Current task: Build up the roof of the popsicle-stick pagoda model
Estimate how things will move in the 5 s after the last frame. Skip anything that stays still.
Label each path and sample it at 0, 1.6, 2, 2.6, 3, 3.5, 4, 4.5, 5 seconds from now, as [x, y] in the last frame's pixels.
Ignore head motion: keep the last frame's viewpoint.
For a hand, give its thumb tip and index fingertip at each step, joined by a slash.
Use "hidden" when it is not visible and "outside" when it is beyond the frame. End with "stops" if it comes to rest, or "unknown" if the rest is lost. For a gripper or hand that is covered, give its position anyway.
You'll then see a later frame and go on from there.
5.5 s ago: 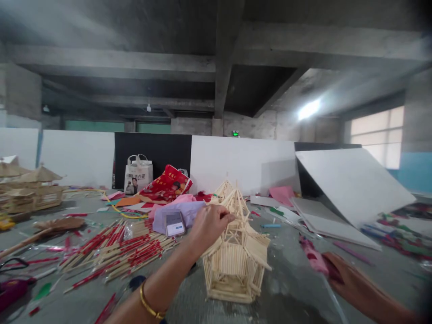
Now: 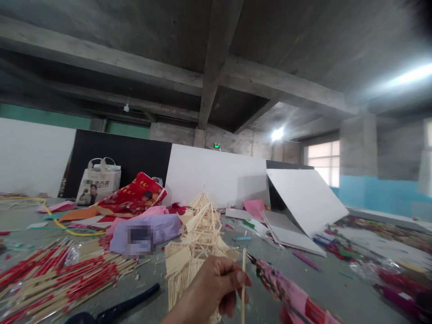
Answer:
thin wooden stick: [244, 283] [238, 288] [230, 274] hidden hidden hidden hidden hidden hidden
left hand: [249, 271]/[251, 287] [241, 274]/[246, 293] [233, 259]/[236, 272] [208, 222]/[206, 230] [209, 220]/[207, 228] [208, 219]/[207, 227] stops

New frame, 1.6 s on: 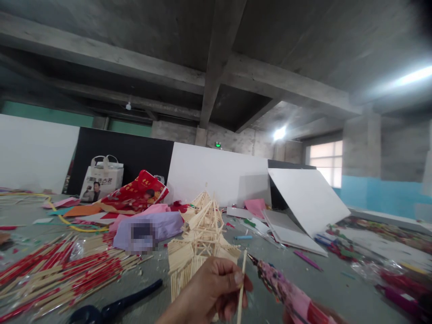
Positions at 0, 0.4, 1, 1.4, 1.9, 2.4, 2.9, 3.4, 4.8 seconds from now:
thin wooden stick: [242, 284] [234, 271] hidden hidden hidden hidden hidden hidden hidden
left hand: [245, 271]/[250, 289] [237, 256]/[240, 269] [211, 219]/[209, 228] [212, 218]/[210, 226] [211, 217]/[210, 225] [212, 216]/[211, 224] [212, 216]/[212, 224] [211, 217]/[212, 223] [210, 216]/[210, 219]

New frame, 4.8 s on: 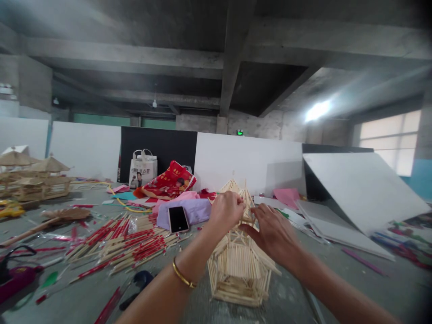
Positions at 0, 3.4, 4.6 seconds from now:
left hand: [243, 204]/[243, 208] [233, 223]/[235, 227] [234, 224]/[235, 228]

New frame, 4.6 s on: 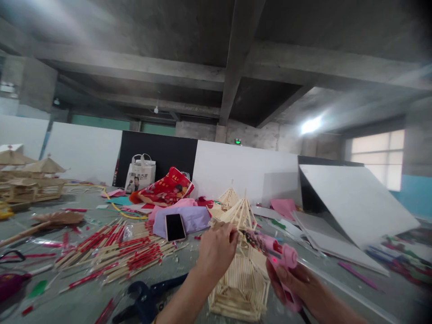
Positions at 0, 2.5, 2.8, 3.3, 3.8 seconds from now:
pink hot glue gun: [277, 253] [313, 299] [316, 299] [326, 297] [326, 297]
left hand: [235, 233]/[236, 237] [240, 236]/[239, 235] [240, 235]/[241, 236] [215, 231]/[216, 233] [221, 230]/[221, 227]
right hand: [275, 264]/[275, 287] [324, 301]/[314, 287] [307, 295]/[296, 279] [337, 318]/[322, 295] [295, 294]/[285, 272]

